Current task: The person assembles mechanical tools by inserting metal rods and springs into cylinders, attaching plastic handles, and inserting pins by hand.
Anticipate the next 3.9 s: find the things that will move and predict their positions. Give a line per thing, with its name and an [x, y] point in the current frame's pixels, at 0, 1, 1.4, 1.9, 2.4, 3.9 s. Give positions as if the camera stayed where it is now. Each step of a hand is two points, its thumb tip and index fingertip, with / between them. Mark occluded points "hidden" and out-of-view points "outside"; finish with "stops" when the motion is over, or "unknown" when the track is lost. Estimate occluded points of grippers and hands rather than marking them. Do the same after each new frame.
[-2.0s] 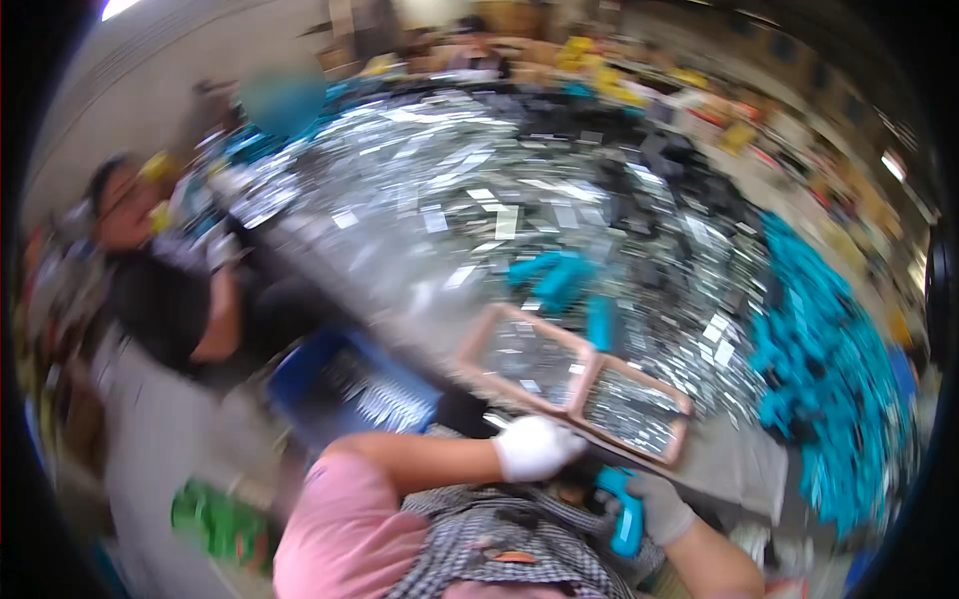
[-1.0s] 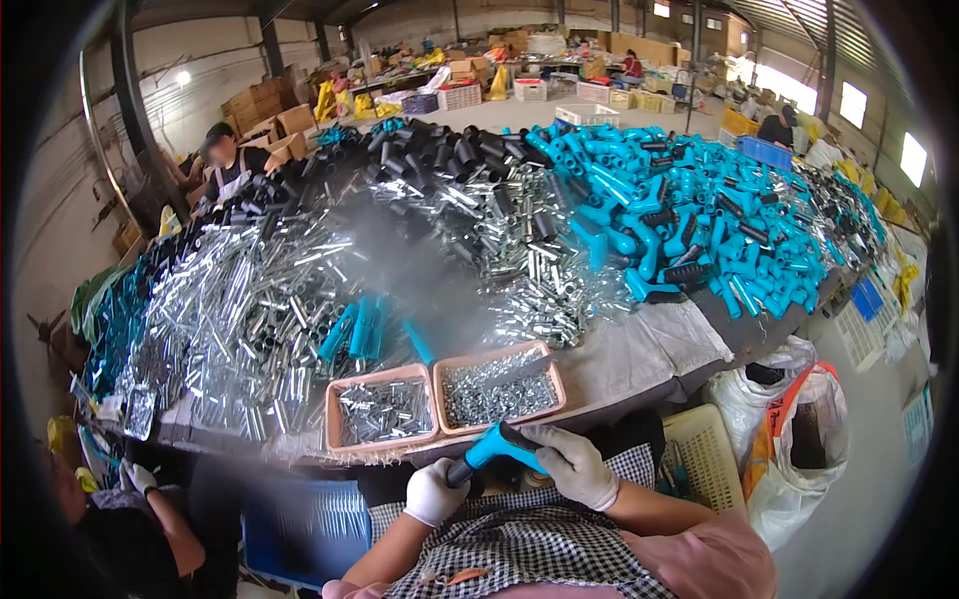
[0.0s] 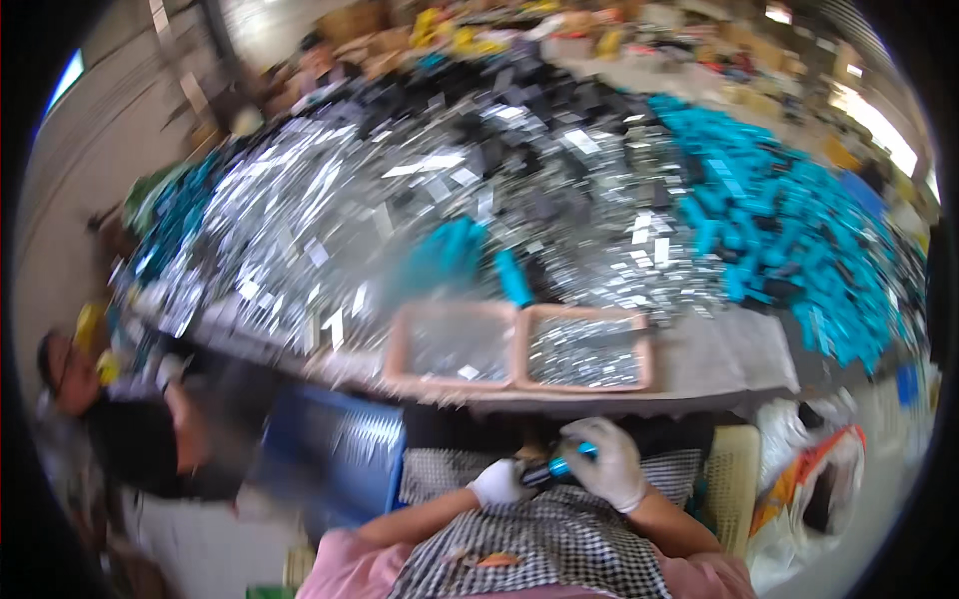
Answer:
teal and black handled tool: [557, 467] [572, 461] [573, 463] [565, 494] [559, 421] [498, 423]
left hand: [535, 491]/[527, 478] [541, 484]/[540, 474] [542, 487]/[536, 477] [522, 495]/[518, 478] [527, 459]/[519, 449] [442, 347]/[450, 324]
right hand: [570, 453]/[569, 431] [588, 446]/[584, 433] [586, 449]/[584, 436] [591, 443]/[587, 428] [614, 450]/[600, 431] [521, 503]/[524, 436]

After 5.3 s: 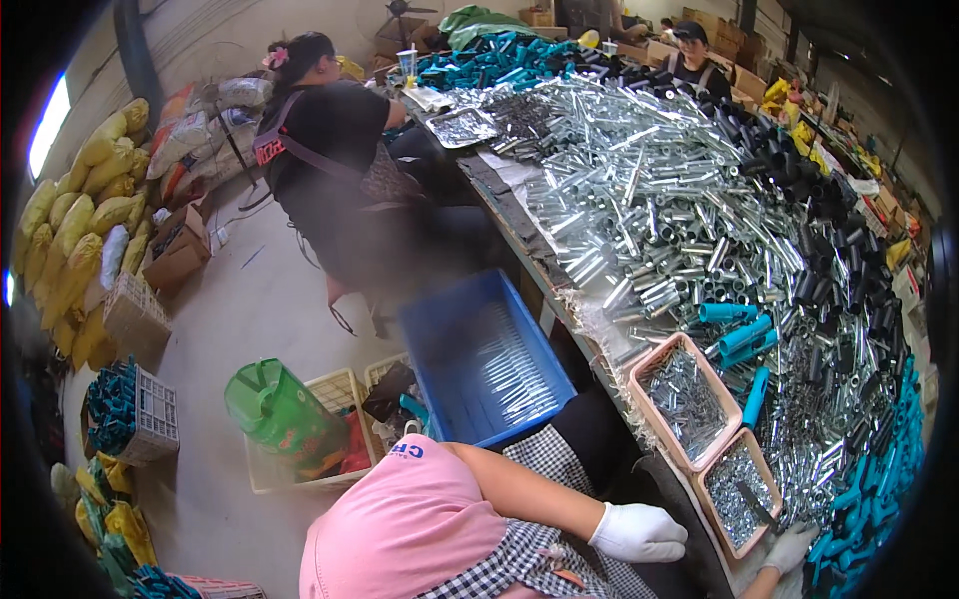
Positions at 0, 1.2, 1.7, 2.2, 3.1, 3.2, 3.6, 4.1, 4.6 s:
small metal nozzle: hidden hidden hidden hidden [666, 565] [665, 567] [673, 575] [663, 577] [653, 579]
left hand: [675, 553]/[662, 548] [659, 573]/[656, 566] [659, 575]/[655, 568] [657, 578]/[656, 570] [655, 581]/[659, 561] [654, 585]/[659, 563] [652, 588]/[655, 567] [644, 587]/[660, 569] [632, 597]/[646, 572]
right hand: [804, 519]/[813, 518] [796, 521]/[803, 522] [796, 519]/[804, 521] [795, 520]/[803, 522] [669, 576]/[691, 556] [665, 580]/[687, 556] [668, 582]/[677, 569] [657, 590]/[674, 562] [649, 595]/[667, 576]

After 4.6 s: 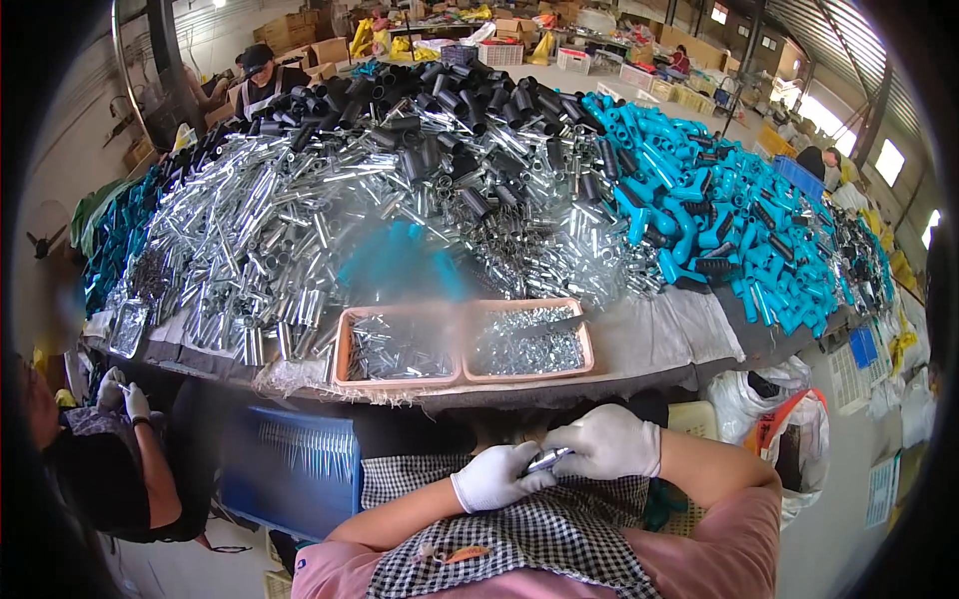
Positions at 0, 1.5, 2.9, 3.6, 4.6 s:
teal and black handled tool: hidden [414, 454] [448, 498] hidden [561, 435]
small metal nozzle: [545, 460] [561, 453] [536, 479] [523, 477] hidden
left hand: [554, 484]/[543, 457] [528, 471]/[512, 454] [524, 490]/[519, 489] [514, 492]/[505, 484] [514, 417]/[532, 422]
right hand: [551, 476]/[548, 448] [563, 451]/[576, 464] [536, 490]/[551, 468] [537, 492]/[554, 472] [570, 436]/[566, 447]

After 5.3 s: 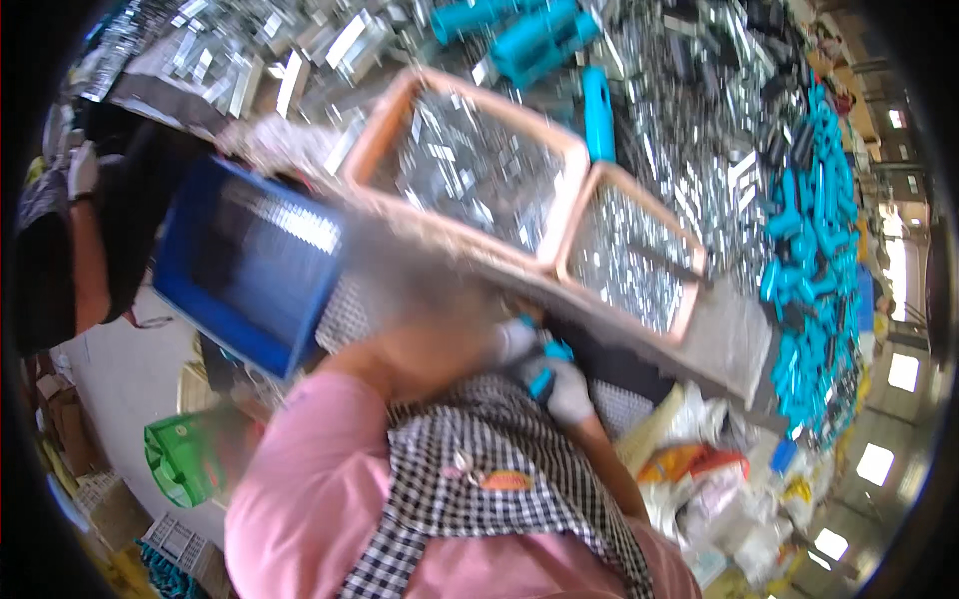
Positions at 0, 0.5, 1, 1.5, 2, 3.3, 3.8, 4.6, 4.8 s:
teal and black handled tool: [545, 356] [543, 357] [537, 349] hidden hidden [599, 482] hidden hidden hidden
left hand: [547, 334]/[548, 334] [550, 338]/[550, 346] [546, 326]/[555, 344] [534, 339]/[527, 326] [501, 348]/[497, 343] [668, 465]/[704, 393] [640, 295]/[653, 274] [629, 267]/[648, 235] [450, 74]/[410, 18]
right hand: [538, 368]/[530, 374] [537, 369]/[529, 371] [533, 352]/[528, 354] [512, 300]/[518, 291] [480, 302]/[484, 294] [578, 508]/[579, 472] [558, 434]/[567, 431] [679, 410]/[681, 403] [693, 400]/[696, 396]

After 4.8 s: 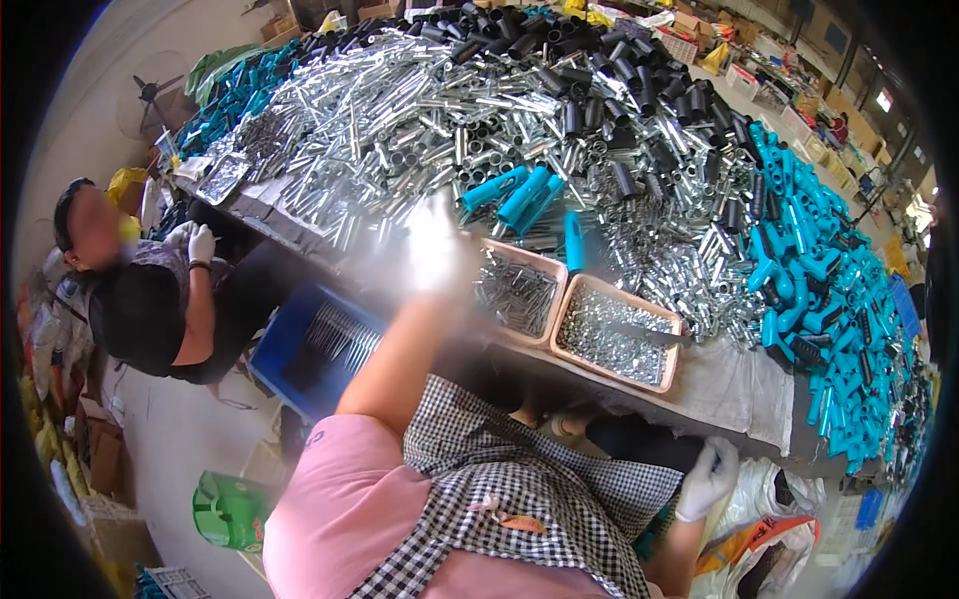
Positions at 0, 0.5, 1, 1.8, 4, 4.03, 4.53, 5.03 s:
wide metal cylinder: hidden hidden [469, 251] [533, 302] [644, 407] [644, 409] [647, 415] [580, 402]
narrow metal tube: hidden hidden [576, 149] [642, 337] hidden hidden hidden [599, 412]
left hand: [475, 225]/[447, 191] [441, 230]/[437, 210] [462, 260]/[464, 245] [519, 299]/[520, 294] [604, 325]/[613, 303] [604, 325]/[612, 304] [604, 308]/[603, 294] [598, 429]/[608, 401]
right hand: [712, 446]/[714, 441] [554, 197]/[559, 177] [565, 156]/[562, 148] [633, 351]/[639, 331] [634, 403]/[634, 387] [628, 413]/[630, 391] [617, 423]/[621, 398] [580, 429]/[591, 402]

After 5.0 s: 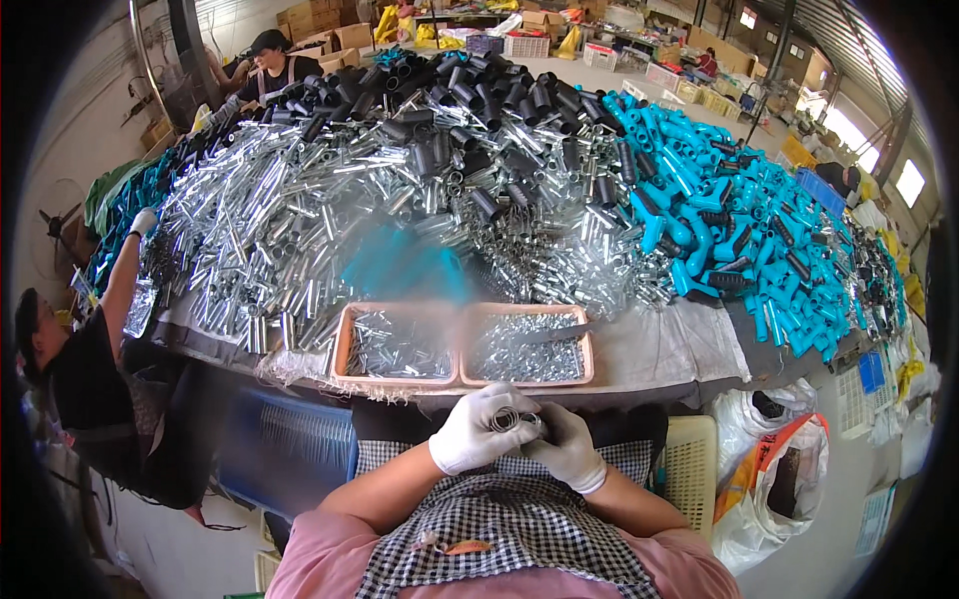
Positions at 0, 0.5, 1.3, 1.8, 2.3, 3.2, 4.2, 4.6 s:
wide metal cylinder: [505, 419] [505, 425] [499, 457] [506, 455] [509, 465] [474, 390] [490, 400] [480, 401]
narrow metal tube: [529, 421] [533, 423] [516, 443] [518, 438] [523, 449] [627, 460] [576, 461] [574, 454]
metal plunger rod: hidden hidden hidden [594, 470] [553, 477] [571, 433] [545, 430] [544, 428]
left hand: [532, 437]/[532, 408] [532, 447]/[529, 411] [519, 454]/[513, 427] [515, 448]/[510, 423] [520, 456]/[519, 429] [445, 371]/[466, 376] [457, 376]/[482, 384] [463, 396]/[461, 385]
right hand: [520, 442]/[521, 414] [509, 442]/[517, 400] [529, 445]/[524, 428] [598, 483]/[602, 455] [530, 485]/[543, 458] [604, 466]/[628, 437] [535, 470]/[573, 434] [537, 455]/[568, 428]

